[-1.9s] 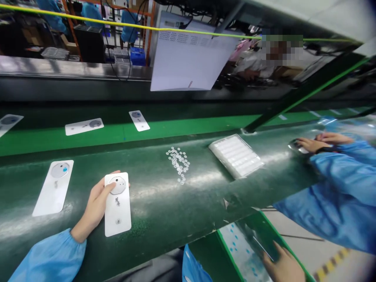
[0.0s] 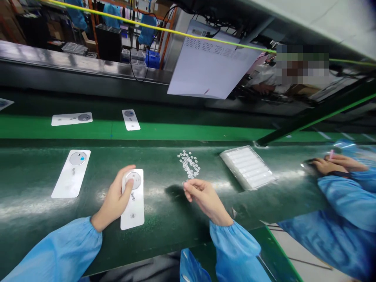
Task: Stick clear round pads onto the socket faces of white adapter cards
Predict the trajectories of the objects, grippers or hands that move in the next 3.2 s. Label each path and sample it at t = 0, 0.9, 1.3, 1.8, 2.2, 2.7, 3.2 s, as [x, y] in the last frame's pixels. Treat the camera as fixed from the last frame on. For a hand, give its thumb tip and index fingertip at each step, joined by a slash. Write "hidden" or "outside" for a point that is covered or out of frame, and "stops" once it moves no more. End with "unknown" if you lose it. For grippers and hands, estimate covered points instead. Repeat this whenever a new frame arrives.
clear round pad: [184, 184] [148, 195] [143, 189] [146, 192] [144, 189] [142, 189] [140, 187]
right hand: [183, 184]/[183, 190] [145, 196]/[147, 203] [142, 191]/[146, 196] [144, 191]/[148, 201] [142, 192]/[144, 194] [140, 190]/[144, 194] [138, 187]/[143, 193]

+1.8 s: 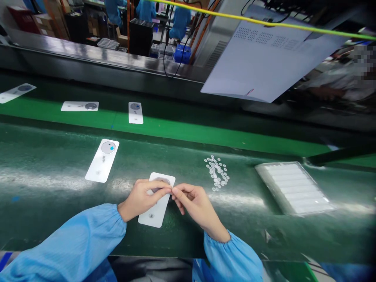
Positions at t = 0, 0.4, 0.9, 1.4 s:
clear round pad: [172, 190] [170, 186] [167, 186] [165, 184]
left hand: [169, 191]/[172, 190] [168, 187]/[170, 189] [163, 191]/[165, 172] [163, 191]/[155, 158]
right hand: [171, 188]/[171, 199] [169, 189]/[168, 191] [166, 187]/[167, 191] [164, 183]/[166, 190]

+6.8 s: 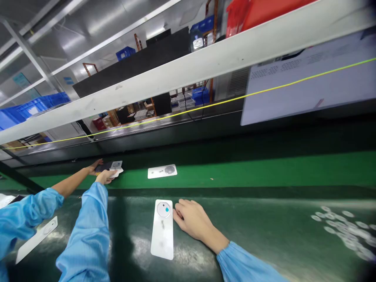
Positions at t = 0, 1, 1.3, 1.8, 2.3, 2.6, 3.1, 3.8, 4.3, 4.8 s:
white adapter card: [116, 168] [143, 219] [148, 221] outside outside outside outside outside stops
white adapter card: [116, 172] [145, 216] stops
left hand: [119, 164]/[117, 164] [154, 225]/[140, 217] [161, 225]/[147, 211] [269, 254]/[256, 235] [261, 257]/[259, 252] [255, 256]/[267, 254] [247, 249]/[257, 242] [249, 246]/[255, 241] [251, 248]/[255, 237] [246, 241]/[219, 214]
right hand: [176, 210]/[181, 220] [205, 251]/[218, 269] [209, 245]/[197, 246] [276, 260]/[258, 262] [277, 266]/[254, 251] [273, 265]/[256, 259] outside unknown

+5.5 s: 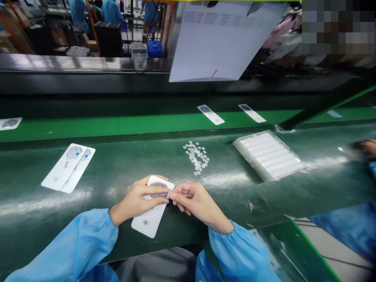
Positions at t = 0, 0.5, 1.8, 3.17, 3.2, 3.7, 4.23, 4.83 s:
white adapter card: [152, 207] [145, 203] [151, 195] [120, 145] [117, 136] [108, 120] stops
white adapter card: [64, 167] [64, 167] [64, 167] [64, 167] [64, 167] [106, 171] [133, 182] [138, 187]
clear round pad: [169, 195] [167, 192] [161, 180] hidden hidden hidden hidden hidden
left hand: [167, 202]/[171, 192] [164, 195]/[167, 190] [159, 189]/[146, 159] [111, 157]/[101, 143] [103, 156]/[91, 142] [111, 161]/[112, 160] [140, 164]/[139, 165] [143, 172]/[145, 170]
right hand: [165, 196]/[173, 202] [166, 192]/[167, 199] [161, 181]/[164, 188] [129, 147]/[134, 155] [126, 138]/[131, 148] [123, 178]/[121, 177] [148, 169]/[145, 171] [149, 170]/[142, 170]

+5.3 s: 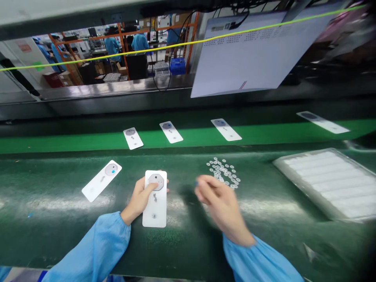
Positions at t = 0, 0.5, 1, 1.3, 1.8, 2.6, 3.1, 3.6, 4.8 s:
white adapter card: [155, 198] [159, 198] [156, 200] [155, 199] [161, 200] [165, 211] [165, 213] [164, 213] [189, 129]
white adapter card: [171, 132] [171, 132] [171, 132] [171, 132] [171, 132] [171, 132] [171, 132] [171, 132] [108, 136]
clear round pad: hidden hidden [220, 193] [210, 217] [207, 267] [178, 205] [179, 207] [175, 199] hidden
left hand: [162, 183]/[163, 174] [165, 182]/[164, 176] [164, 184]/[165, 179] [163, 183]/[161, 171] [163, 184]/[151, 167] [179, 208]/[182, 204] [180, 212]/[181, 194] [177, 207]/[161, 172] [125, 141]/[108, 132]

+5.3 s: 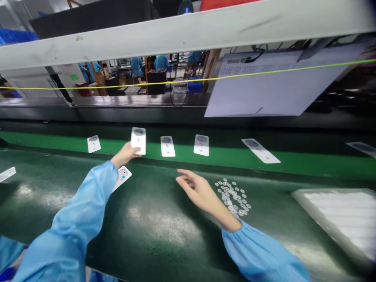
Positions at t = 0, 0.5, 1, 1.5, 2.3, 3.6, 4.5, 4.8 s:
white adapter card: [138, 141] [158, 201] [163, 206] [166, 209] [157, 208] [166, 210] [173, 226] [173, 225]
clear round pad: hidden [228, 218] [228, 218] [228, 218] [228, 218] hidden [182, 218] [181, 219]
left hand: [151, 157]/[150, 153] [162, 188]/[163, 184] [165, 192]/[164, 194] [163, 193]/[161, 201] [165, 189]/[170, 191] [163, 190]/[166, 181] [178, 216]/[181, 217] [179, 221]/[182, 214]
right hand: [177, 179]/[175, 173] [161, 211]/[159, 214] [169, 198]/[162, 190] [170, 195]/[167, 196] outside unknown

